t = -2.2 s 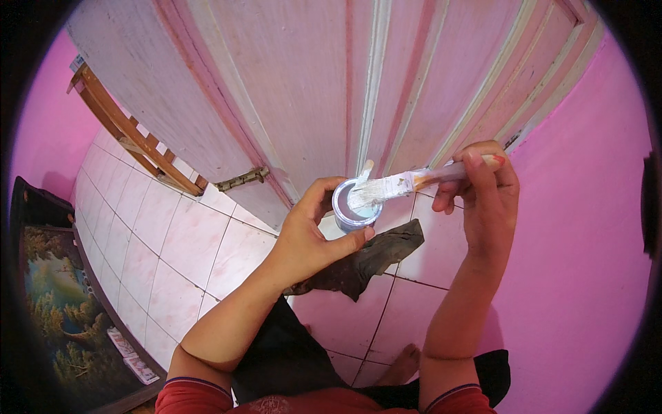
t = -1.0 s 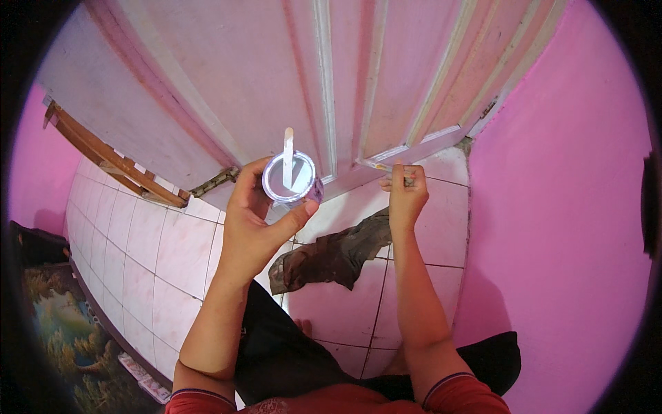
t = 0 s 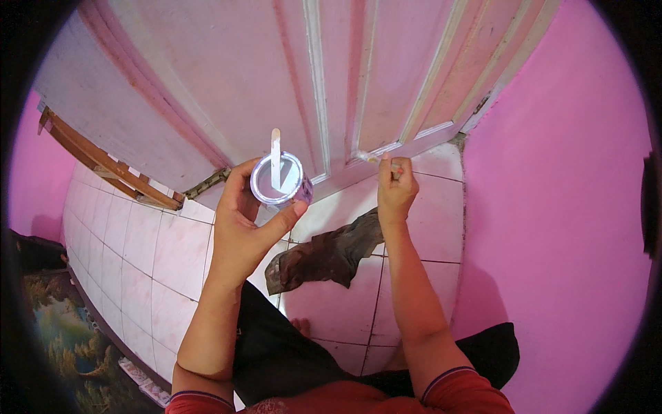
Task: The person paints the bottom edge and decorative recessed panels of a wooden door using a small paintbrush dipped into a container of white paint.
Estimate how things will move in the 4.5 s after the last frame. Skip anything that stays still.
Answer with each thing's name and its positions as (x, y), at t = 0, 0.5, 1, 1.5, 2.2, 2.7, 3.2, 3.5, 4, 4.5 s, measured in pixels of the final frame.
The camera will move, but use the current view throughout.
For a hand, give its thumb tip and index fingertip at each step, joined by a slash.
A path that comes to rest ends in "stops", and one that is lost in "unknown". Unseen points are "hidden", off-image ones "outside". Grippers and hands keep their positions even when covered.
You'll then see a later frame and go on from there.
small paintbrush: (376, 161) (388, 170) (411, 153) (410, 158) (381, 113) (428, 19) (383, 68) outside outside outside
right hand: (384, 157)/(390, 164) (396, 168)/(399, 172) (421, 160)/(421, 163) (415, 162)/(415, 164) (390, 111)/(399, 118) (442, 14)/(451, 19) (388, 71)/(395, 61) (441, 13)/outside outside unknown

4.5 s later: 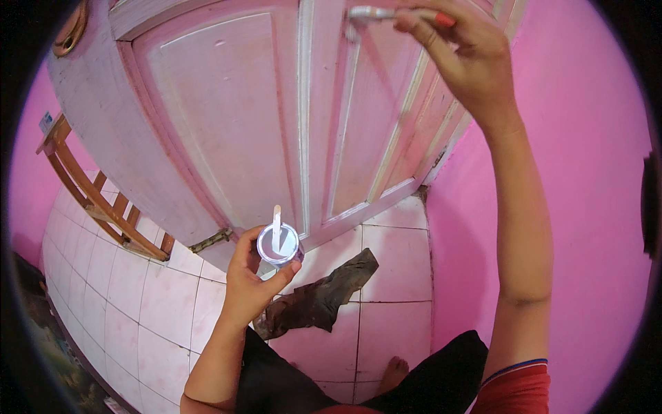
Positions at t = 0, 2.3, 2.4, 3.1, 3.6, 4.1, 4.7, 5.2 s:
small paintbrush: (397, 16) (386, 125) (383, 136) (354, 201) (343, 227) (349, 222) (383, 204) (341, 231)
right hand: (409, 26)/(406, 15) (393, 130)/(400, 123) (390, 140)/(396, 133) (364, 206)/(364, 203) (347, 227)/(351, 224) (356, 220)/(360, 218) (393, 206)/(391, 205) (356, 227)/(354, 230)

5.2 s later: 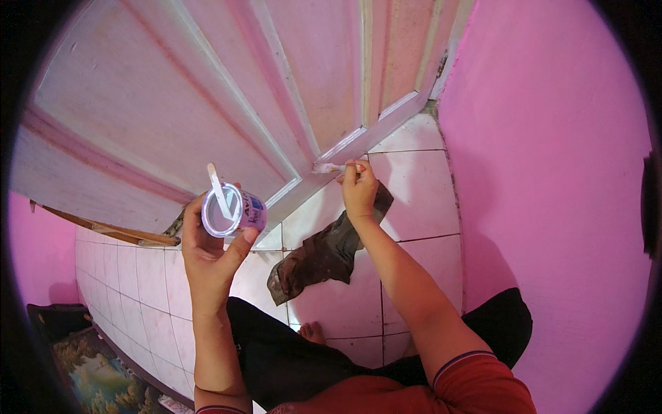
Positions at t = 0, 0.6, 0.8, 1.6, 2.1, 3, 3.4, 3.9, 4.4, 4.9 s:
small paintbrush: (337, 169) (383, 105) (393, 53) outside (382, 119) (381, 101) (367, 113) (386, 113) (362, 122) (374, 59)
right hand: (353, 161)/(353, 165) (393, 101)/(389, 102) (407, 50)/(404, 54) outside (398, 114)/(400, 118) (390, 108)/(398, 105) (370, 116)/(373, 109) (395, 114)/(398, 108) (377, 126)/(374, 120) (397, 74)/(390, 63)

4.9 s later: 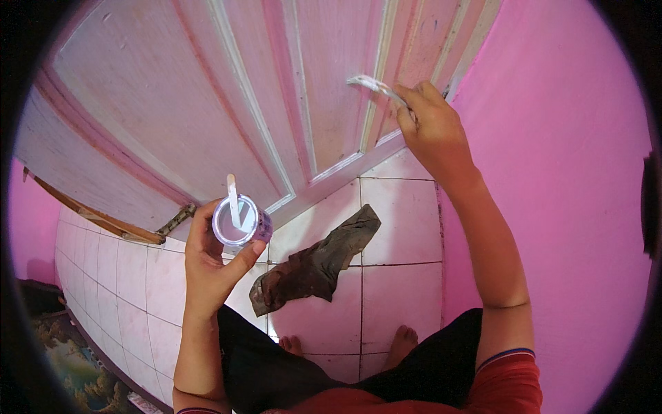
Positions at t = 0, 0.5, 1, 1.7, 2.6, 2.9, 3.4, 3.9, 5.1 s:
small paint can with stir stick: (244, 219) (251, 218) (279, 230) (284, 232) (274, 226) (269, 224) (266, 225) stops
small paintbrush: (385, 91) (359, 133) (314, 216) (319, 210) (353, 152) (377, 154) (376, 135) (370, 158) (378, 137)
right hand: (404, 109)/(399, 97) (404, 146)/(389, 124) (372, 206)/(344, 194) (367, 204)/(350, 188) (395, 130)/(382, 147) (402, 148)/(397, 157) (393, 134)/(388, 147) (385, 155)/(383, 165) (396, 129)/(396, 140)

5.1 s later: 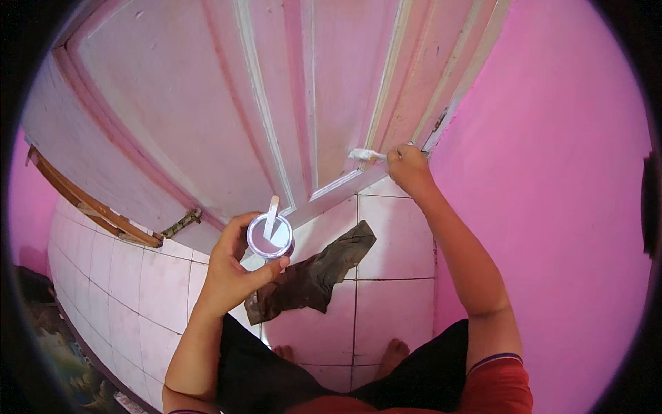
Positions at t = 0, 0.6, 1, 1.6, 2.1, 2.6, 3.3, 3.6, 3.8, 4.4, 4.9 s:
small paint can with stir stick: (271, 237) (270, 237) (269, 238) (264, 239) (269, 236) (277, 234) (290, 244) (290, 244) (288, 239) (284, 233) (278, 230)
small paintbrush: (376, 156) (389, 133) (402, 79) (387, 137) (363, 163) (362, 183) (314, 240) (314, 236) (324, 223) (334, 205) (334, 196)
left hand: (286, 262)/(265, 217) (287, 264)/(265, 219) (285, 264)/(264, 219) (281, 265)/(260, 218) (284, 263)/(264, 216) (292, 261)/(272, 212) (300, 271)/(289, 222) (300, 270)/(289, 221) (301, 265)/(288, 218) (298, 259)/(281, 211) (294, 254)/(275, 208)
right hand: (394, 149)/(394, 160) (413, 124)/(410, 132) (431, 88)/(424, 98) (412, 131)/(411, 139) (372, 166)/(374, 166) (418, 175)/(411, 161) (352, 239)/(339, 227) (351, 233)/(338, 221) (361, 216)/(358, 206) (368, 190)/(357, 188) (368, 184)/(361, 188)

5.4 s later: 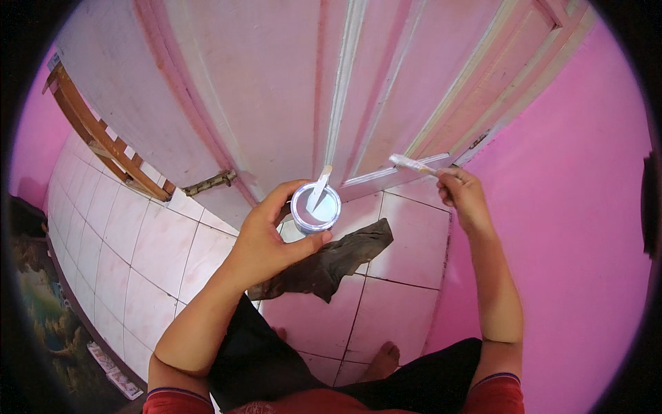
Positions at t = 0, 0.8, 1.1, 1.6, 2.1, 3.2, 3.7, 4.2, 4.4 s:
small paint can with stir stick: (316, 209) (314, 210) (311, 211) (312, 212) (309, 212) (323, 220) (310, 220) (304, 217) hidden
small paintbrush: (425, 169) (408, 176) (424, 144) (431, 142) (408, 179) (404, 177) (411, 158) (417, 139) (385, 172)
left hand: (329, 238)/(316, 186) (327, 242)/(314, 187) (326, 243)/(312, 188) (325, 242)/(314, 188) (324, 242)/(311, 188) (331, 252)/(321, 196) (323, 251)/(313, 196) (318, 249)/(307, 194) unknown
right hand: (442, 172)/(439, 176) (418, 179)/(419, 181) (435, 151)/(434, 156) (440, 151)/(441, 155) (412, 179)/(416, 180) (411, 183)/(416, 184) (420, 169)/(424, 166) (427, 151)/(431, 149) (393, 179)/(397, 178)

